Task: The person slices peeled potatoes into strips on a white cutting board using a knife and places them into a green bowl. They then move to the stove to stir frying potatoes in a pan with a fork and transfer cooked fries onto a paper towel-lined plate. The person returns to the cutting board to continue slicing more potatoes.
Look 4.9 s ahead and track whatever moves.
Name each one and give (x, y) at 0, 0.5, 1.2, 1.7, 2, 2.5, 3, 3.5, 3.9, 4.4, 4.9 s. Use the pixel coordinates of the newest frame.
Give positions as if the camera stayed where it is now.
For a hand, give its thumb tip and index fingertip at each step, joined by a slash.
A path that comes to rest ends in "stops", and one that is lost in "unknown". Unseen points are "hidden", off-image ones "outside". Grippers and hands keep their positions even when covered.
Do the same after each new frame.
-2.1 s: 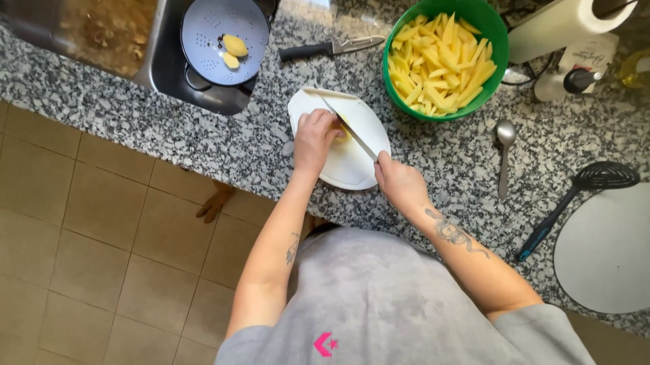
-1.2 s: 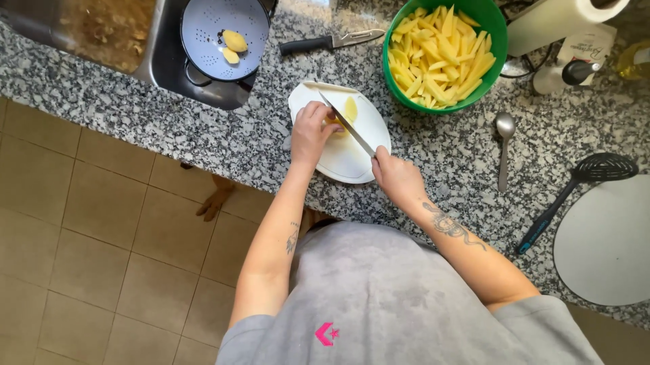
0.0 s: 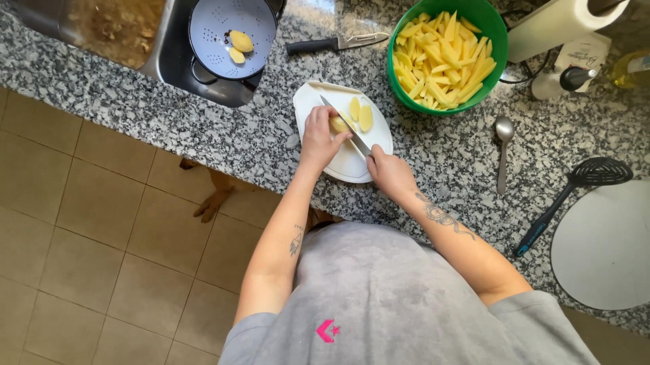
large chef's knife with black handle: (356, 140) (377, 143) (372, 149) (362, 144) (355, 152) (365, 153) (359, 155) (350, 150) (341, 143) (391, 160) (410, 169)
peeled potato cut into pieces: (338, 125) (335, 128) (336, 127) (334, 122) (326, 123) (321, 135) (331, 132) (329, 132) (325, 133) (334, 141) (331, 140)
left hand: (351, 135)/(335, 114) (335, 136)/(333, 125) (334, 135)/(334, 123) (332, 133)/(332, 116) (332, 137)/(325, 120) (315, 136)/(319, 127) (324, 131)/(323, 127) (319, 129)/(321, 130) (325, 134)/(318, 128) (328, 143)/(328, 139) (326, 138)/(326, 137)
right hand: (369, 156)/(375, 162) (395, 164)/(403, 171) (392, 166)/(397, 168) (375, 158)/(380, 160) (366, 166)/(373, 174) (380, 171)/(386, 178) (375, 176)/(378, 177) (364, 172)/(368, 176) (356, 165)/(362, 166) (405, 190)/(412, 195) (422, 196)/(429, 203)

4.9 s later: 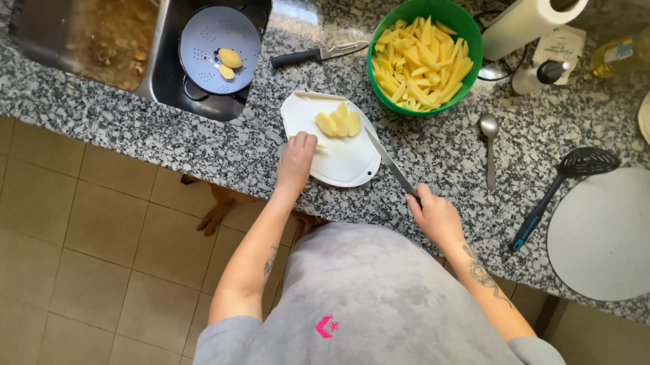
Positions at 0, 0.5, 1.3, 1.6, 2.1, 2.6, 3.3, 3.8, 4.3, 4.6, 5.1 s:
large chef's knife with black handle: (396, 170) (398, 166) (399, 170) (393, 168) (379, 166) (350, 149) (344, 150) (343, 148) (341, 150) (338, 153) (346, 148)
peeled potato cut into pieces: (318, 147) (327, 122) (330, 124) (337, 125) (328, 138) stops
left hand: (313, 145)/(313, 144) (331, 103)/(329, 83) (331, 136)/(329, 108) (342, 136)/(333, 112) (333, 151)/(326, 124) (328, 137)/(324, 133) (326, 139)/(321, 133) (328, 138)/(324, 135) (327, 139)/(324, 136) (327, 138)/(323, 136) (322, 144)/(317, 130)
right hand: (409, 196)/(417, 202) (411, 198)/(422, 202) (412, 198)/(421, 201) (407, 195)/(415, 199) (395, 190)/(402, 195) (366, 168)/(371, 170) (359, 168)/(364, 171) (359, 170)/(364, 173) (354, 171)/(360, 175) (351, 169)/(358, 171) (359, 170)/(365, 174)

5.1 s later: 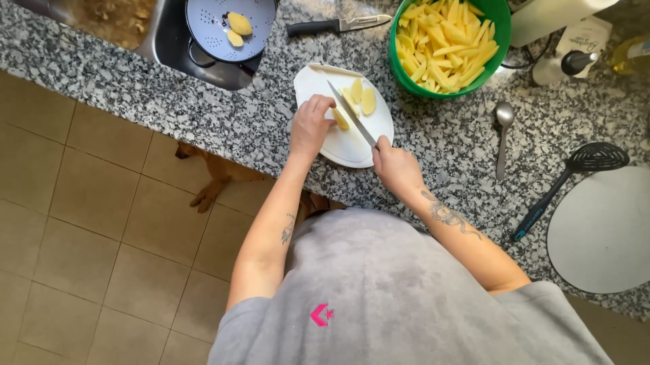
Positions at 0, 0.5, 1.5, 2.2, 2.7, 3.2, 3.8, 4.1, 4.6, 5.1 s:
large chef's knife with black handle: (362, 128) (355, 133) (404, 145) (461, 160) (484, 166) (478, 164) (451, 168) (393, 143) (367, 135) (359, 129)
peeled potato cut into pieces: (339, 119) (342, 119) (352, 114) (343, 113) (440, 43) hidden hidden hidden hidden hidden
pair of potato slices: (364, 97) (364, 97) (364, 97) (364, 97) (368, 99) (372, 100) (359, 115) (348, 121) (347, 124) (344, 125)
left hand: (335, 124)/(332, 107) (341, 120)/(335, 120) (340, 131)/(351, 102) (344, 120)/(336, 106) (438, 77)/(426, 25) (379, 112)/(370, 83) (348, 119)/(360, 113) (343, 117)/(349, 111) (347, 119)/(346, 115) (346, 119)/(344, 116)
right hand: (374, 152)/(379, 156) (368, 153)/(373, 158) (407, 163)/(419, 164) (465, 162)/(456, 167) (483, 173)/(474, 174) (477, 175)/(472, 180) (450, 183)/(450, 193) (408, 168)/(410, 175) (381, 157)/(385, 161) (371, 150)/(376, 154)

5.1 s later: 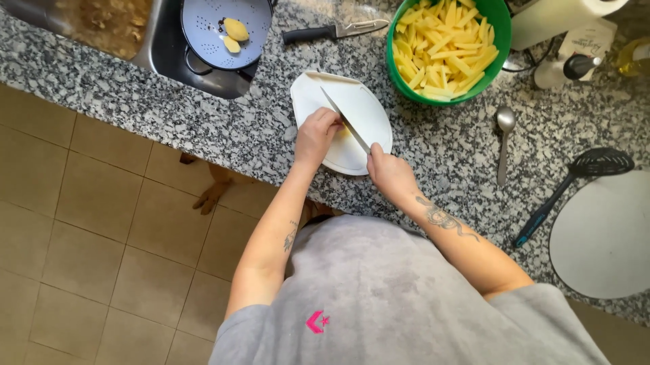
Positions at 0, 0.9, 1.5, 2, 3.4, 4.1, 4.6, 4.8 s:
large chef's knife with black handle: (355, 135) (341, 127) (353, 129) (349, 136) (490, 185) (500, 133) (532, 121) (495, 99)
peeled oval potato: (236, 29) (236, 29) (236, 29) (236, 29) (236, 29) (236, 29) (241, 27) (235, 4)
left hand: (343, 124)/(341, 121) (336, 127)/(334, 122) (334, 134)/(335, 121) (332, 135)/(333, 126) (340, 128)/(333, 125) (327, 12)/outside (241, 34)/(238, 20) (245, 18)/outside
right hand: (368, 156)/(374, 160) (355, 152)/(360, 153) (367, 154)/(372, 158) (363, 160)/(368, 162) (490, 192)/(480, 192) (499, 147)/(503, 168) (531, 147)/(527, 159) (488, 130)/(494, 145)

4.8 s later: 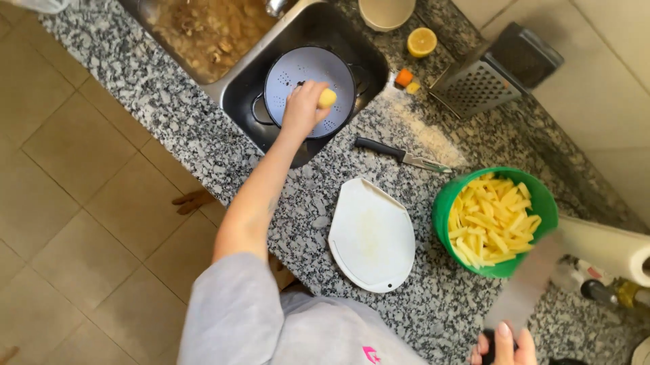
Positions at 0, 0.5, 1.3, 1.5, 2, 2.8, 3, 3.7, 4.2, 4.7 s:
large chef's knife with black handle: (518, 299) (407, 286) (392, 268) (397, 280) (443, 258) (449, 314) (461, 303) (402, 272) (399, 266) (386, 241)
peeled oval potato: (325, 97) (380, 250) (380, 247) (380, 254) (376, 251) (369, 246) (369, 246) (384, 240) stops
left hand: (326, 110)/(328, 88) (376, 263)/(383, 243) (380, 261)/(379, 241) (384, 261)/(383, 245) (391, 264)/(382, 248) (307, 91)/(265, 64) (352, 234)/(348, 218) (381, 250)/(386, 241) stops
right hand: (502, 323)/(503, 342) (412, 318)/(413, 323) (393, 296)/(398, 297) (399, 309)/(405, 307) (434, 286)/(451, 286) (444, 352)/(472, 342) (452, 337)/(465, 330) (401, 301)/(405, 298) (397, 297)/(404, 297) (384, 271)/(389, 270)

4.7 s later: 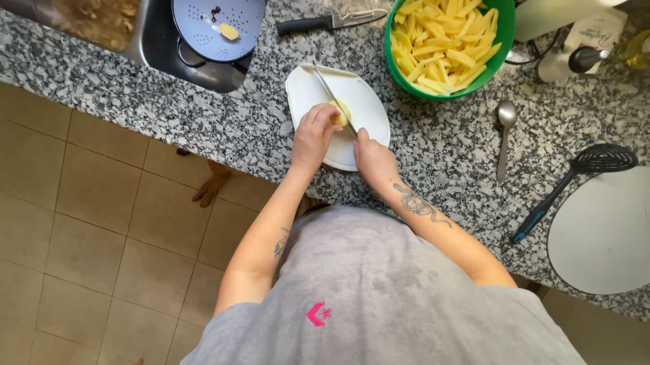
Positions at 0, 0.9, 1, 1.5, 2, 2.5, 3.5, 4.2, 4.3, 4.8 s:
large chef's knife with black handle: (344, 116) (349, 123) (348, 122) (344, 113) (343, 126) (337, 120) (360, 120) (368, 140) (388, 134) (405, 148)
peeled oval potato: (338, 114) (341, 116) (340, 115) (337, 116) (337, 121) (334, 120) (338, 118) (335, 127) (331, 121) (344, 118)
left hand: (341, 127)/(337, 114) (342, 126)/(336, 114) (342, 126)/(335, 113) (341, 129)/(335, 112) (343, 128)/(333, 116) (340, 126)/(329, 116) (341, 130)/(333, 104) (340, 151)/(349, 137) (330, 133)/(327, 119) (352, 143)/(350, 110)
right hand: (355, 144)/(361, 143) (357, 147)/(365, 152) (355, 145)/(363, 148) (355, 136)/(360, 139) (354, 152)/(359, 152) (349, 147)/(356, 146) (368, 142)/(370, 130) (380, 165)/(380, 141) (398, 162)/(401, 140) (410, 176)/(415, 154)

